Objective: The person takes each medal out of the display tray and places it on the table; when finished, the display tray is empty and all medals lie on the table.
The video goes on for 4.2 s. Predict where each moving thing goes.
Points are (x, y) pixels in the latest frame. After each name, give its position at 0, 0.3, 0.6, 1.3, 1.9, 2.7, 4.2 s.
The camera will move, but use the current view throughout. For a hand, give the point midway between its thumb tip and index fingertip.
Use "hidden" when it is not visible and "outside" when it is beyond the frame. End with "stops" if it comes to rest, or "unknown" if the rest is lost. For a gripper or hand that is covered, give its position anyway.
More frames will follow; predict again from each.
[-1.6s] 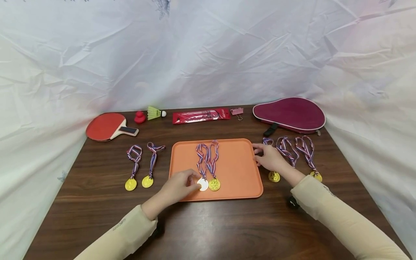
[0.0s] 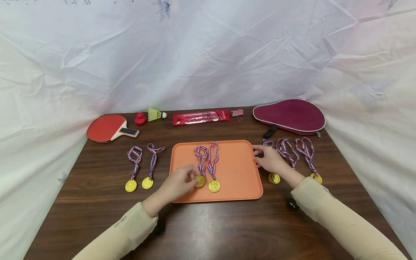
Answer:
gold medal with striped ribbon: (200, 181) (197, 176) (190, 168) (155, 153) (123, 155) (111, 178) (109, 187)
left hand: (200, 180) (197, 176) (189, 167) (151, 153) (118, 155) (106, 178) (123, 174)

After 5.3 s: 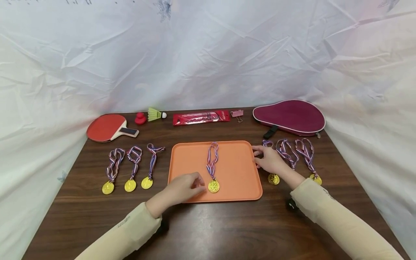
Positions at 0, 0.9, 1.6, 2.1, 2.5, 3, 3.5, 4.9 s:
gold medal with striped ribbon: (213, 186) (214, 185) (209, 180) (186, 167) (160, 159) (121, 158) (99, 157) (83, 191)
left hand: (204, 188) (213, 190) (208, 180) (184, 167) (156, 159) (116, 158) (94, 158) (76, 192)

